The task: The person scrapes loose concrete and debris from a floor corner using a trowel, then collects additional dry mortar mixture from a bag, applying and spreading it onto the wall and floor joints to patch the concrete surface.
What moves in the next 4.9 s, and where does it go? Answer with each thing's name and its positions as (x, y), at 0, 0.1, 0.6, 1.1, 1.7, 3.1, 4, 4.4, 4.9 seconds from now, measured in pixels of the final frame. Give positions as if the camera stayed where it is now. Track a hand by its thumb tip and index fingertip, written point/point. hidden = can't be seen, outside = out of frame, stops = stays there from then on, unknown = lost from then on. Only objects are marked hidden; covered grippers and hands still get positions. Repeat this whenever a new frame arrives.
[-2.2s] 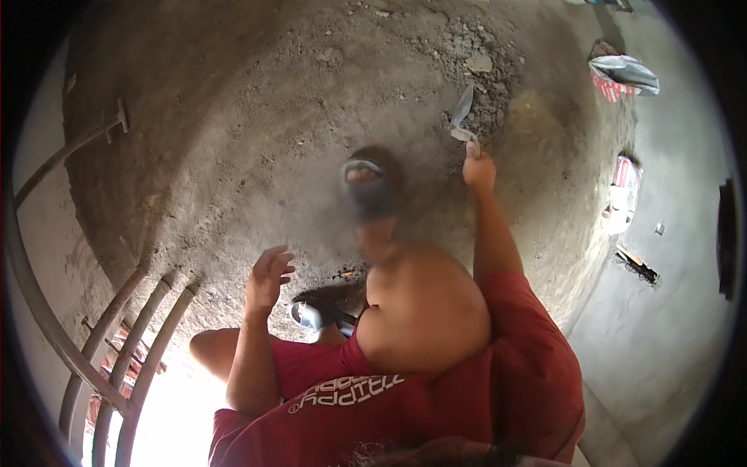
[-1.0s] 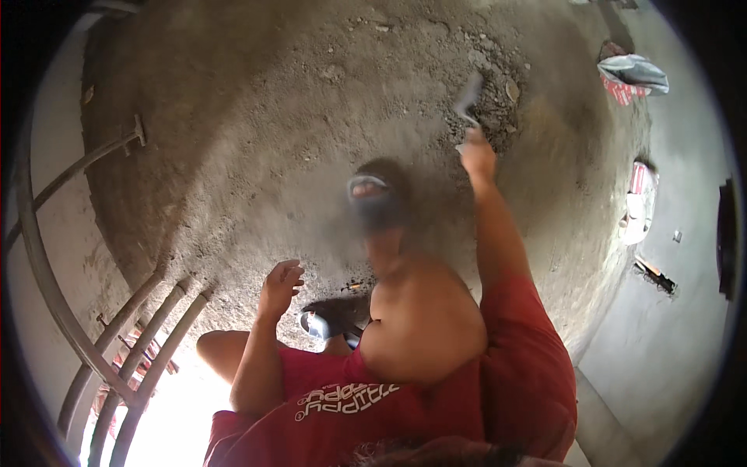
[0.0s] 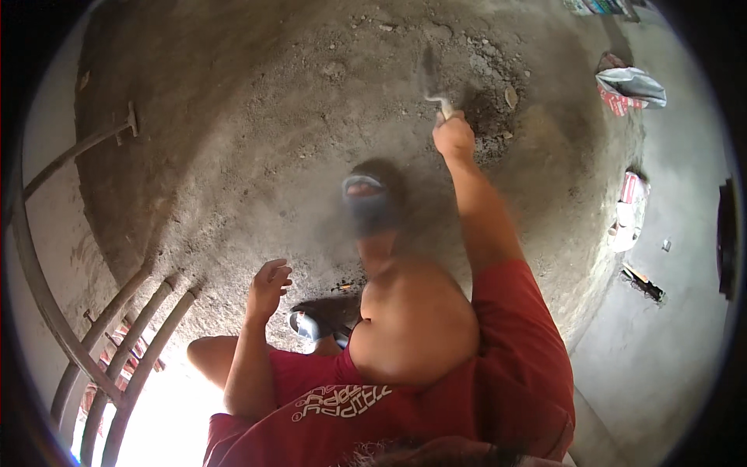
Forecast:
metal trowel with wooden handle: (432, 84) (434, 81) (438, 79) (349, 42) (438, 44) (440, 25) outside outside (386, 36)
left hand: (286, 270)/(286, 262) (283, 269)/(283, 262) (282, 270)/(281, 262) (285, 267)/(286, 261) (289, 267)/(290, 261) (293, 259)/(295, 255) outside/(298, 5) (270, 13)/(262, 25) (383, 55)/(377, 51)
right hand: (443, 112)/(457, 117) (443, 113)/(457, 118) (457, 111)/(471, 115) (383, 56)/(392, 70) (448, 64)/(454, 79) (449, 47)/(439, 64) outside (206, 76)/(245, 31) (232, 106)/(239, 99)

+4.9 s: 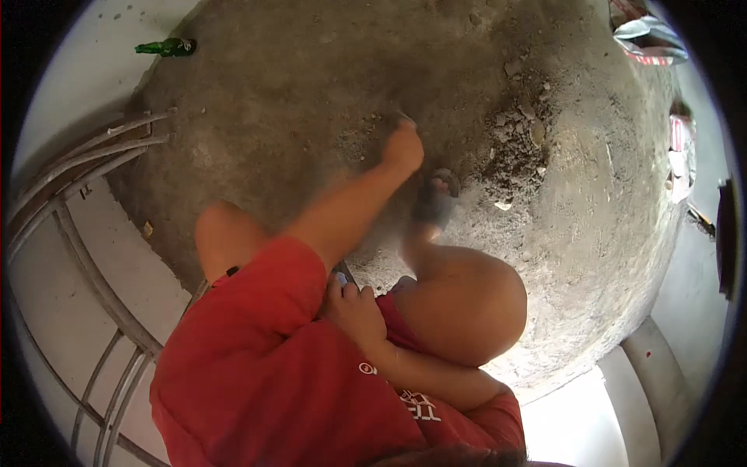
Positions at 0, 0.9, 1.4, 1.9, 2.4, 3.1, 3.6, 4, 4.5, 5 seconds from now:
metal trowel with wooden handle: (400, 114) (363, 139) (345, 152) (396, 123) (429, 112) (426, 66) (418, 47) (447, 53) (237, 15) (286, 43)
left hand: (407, 140)/(400, 132) (378, 205)/(369, 201) (360, 181)/(349, 174) (403, 153)/(390, 142) (421, 138)/(413, 132) (406, 88)/(397, 79) (404, 60)/(397, 48) (429, 67)/(423, 63) (253, 35)/(244, 39) (303, 57)/(295, 57)
right hand: (332, 300)/(331, 289) (329, 311)/(331, 309) (325, 313)/(327, 308) (333, 300)/(337, 294) (350, 289)/(352, 286) (373, 264)/(371, 261) (335, 253)/(336, 250) (358, 191)/(363, 187) (293, 119)/(314, 104) (275, 119)/(287, 109)

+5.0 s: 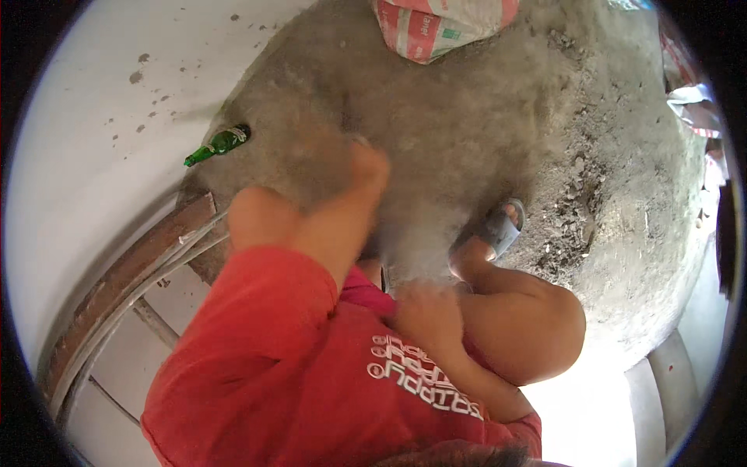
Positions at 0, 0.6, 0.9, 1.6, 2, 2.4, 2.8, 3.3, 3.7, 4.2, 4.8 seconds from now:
metal trowel with wooden handle: (353, 126) (292, 57) (434, 133) (424, 92) (476, 69) (531, 79) (556, 106) (535, 46) outside (520, 22) (588, 82)
left hand: (375, 145)/(364, 141) (312, 88)/(303, 86) (421, 168)/(409, 157) (426, 123)/(416, 111) (477, 102)/(469, 91) (513, 107)/(503, 92) (533, 127)/(528, 115) (557, 98)/(553, 91) (507, 30)/(499, 22) (517, 48)/(509, 32) (570, 88)/(566, 75)
right hand: (398, 305)/(403, 288) (421, 312)/(425, 291) (415, 310)/(418, 287) (489, 308)/(497, 270) (497, 316)/(501, 281) (519, 310)/(521, 280) (527, 307)/(530, 274) (536, 301)/(537, 269) (546, 301)/(546, 271) (533, 300)/(536, 265) (531, 298)/(534, 267)

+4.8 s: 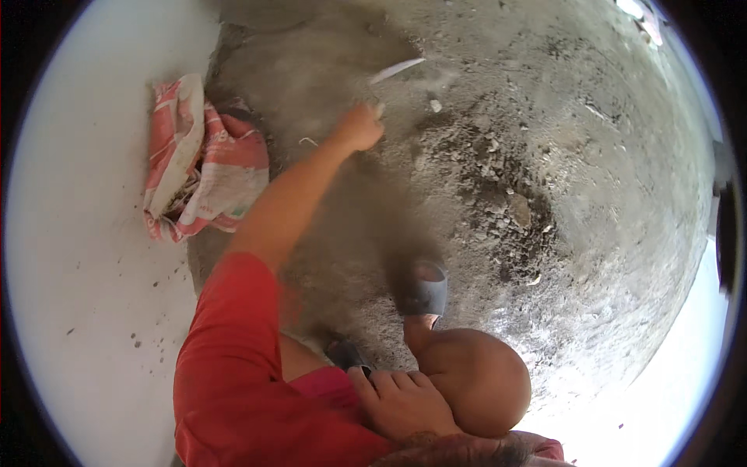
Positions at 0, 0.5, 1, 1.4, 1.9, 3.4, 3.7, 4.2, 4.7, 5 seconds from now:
metal trowel with wooden handle: (388, 77) (433, 84) (446, 115) (396, 52) (405, 31) (370, 140) (431, 163) (358, 186) (378, 94) (467, 166)
left hand: (377, 108)/(367, 98) (414, 123)/(405, 114) (425, 152)/(417, 140) (388, 96)/(380, 87) (413, 53)/(407, 76) (364, 168)/(356, 157) (429, 221)/(422, 207) (379, 224)/(368, 213) (389, 147)/(381, 133) (427, 205)/(429, 187)
right hand: (370, 399)/(362, 372) (379, 404)/(376, 377) (379, 413)/(373, 387) (386, 413)/(380, 386) (395, 398)/(389, 367) (374, 412)/(367, 386) (357, 421)/(346, 399) (350, 432)/(342, 411) (369, 428)/(366, 405) (375, 424)/(373, 401)

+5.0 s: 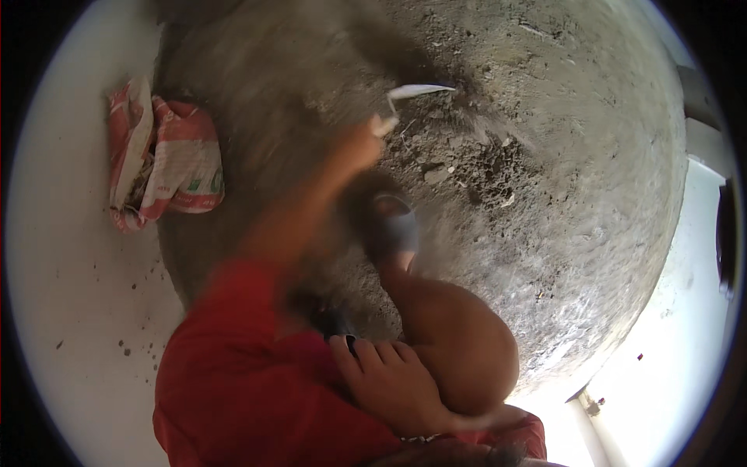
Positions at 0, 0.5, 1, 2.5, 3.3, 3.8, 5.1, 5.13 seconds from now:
metal trowel with wooden handle: (406, 96) (432, 55) (403, 64) (339, 125) (367, 176) hidden hidden hidden
left hand: (375, 141)/(373, 124) (401, 87)/(407, 74) (390, 108)/(386, 99) (347, 187)/(339, 167) (377, 235)/(369, 229) (207, 417)/(175, 382) outside outside
right hand: (355, 369)/(345, 340) (377, 360)/(375, 323) (356, 374)/(355, 336) (346, 383)/(334, 352) (344, 379)/(340, 352) (356, 425)/(357, 399) (470, 455)/(474, 439) (468, 453)/(471, 437)

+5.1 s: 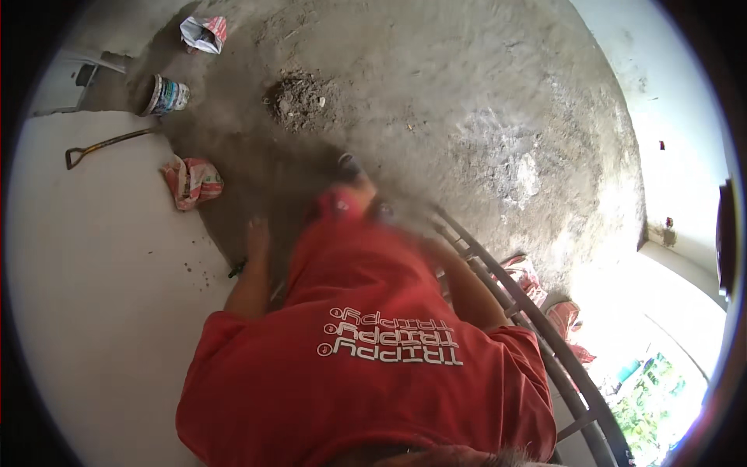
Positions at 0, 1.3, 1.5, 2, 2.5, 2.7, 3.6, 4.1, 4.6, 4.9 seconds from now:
metal trowel with wooden handle: hidden (329, 126) (378, 131) (340, 120) (408, 113) (327, 113) (305, 128) (359, 58) (392, 1) (356, 48)
left hand: (266, 226)/(262, 223) (337, 131)/(331, 138) (373, 131)/(365, 140) (343, 128)/(336, 132) (404, 124)/(400, 131) (331, 119)/(324, 126) (312, 128)/(308, 136) (367, 71)/(362, 70) (404, 59)/(403, 66) (397, 61)/(396, 65)
right hand: (408, 252)/(414, 242) (430, 183)/(443, 182) (427, 183)/(440, 180) (422, 180)/(437, 177) (420, 173)/(435, 170) (416, 168)/(432, 165) (387, 141)/(393, 131) (374, 68)/(376, 78) (393, 14)/(396, 16) (362, 54)/(362, 54)

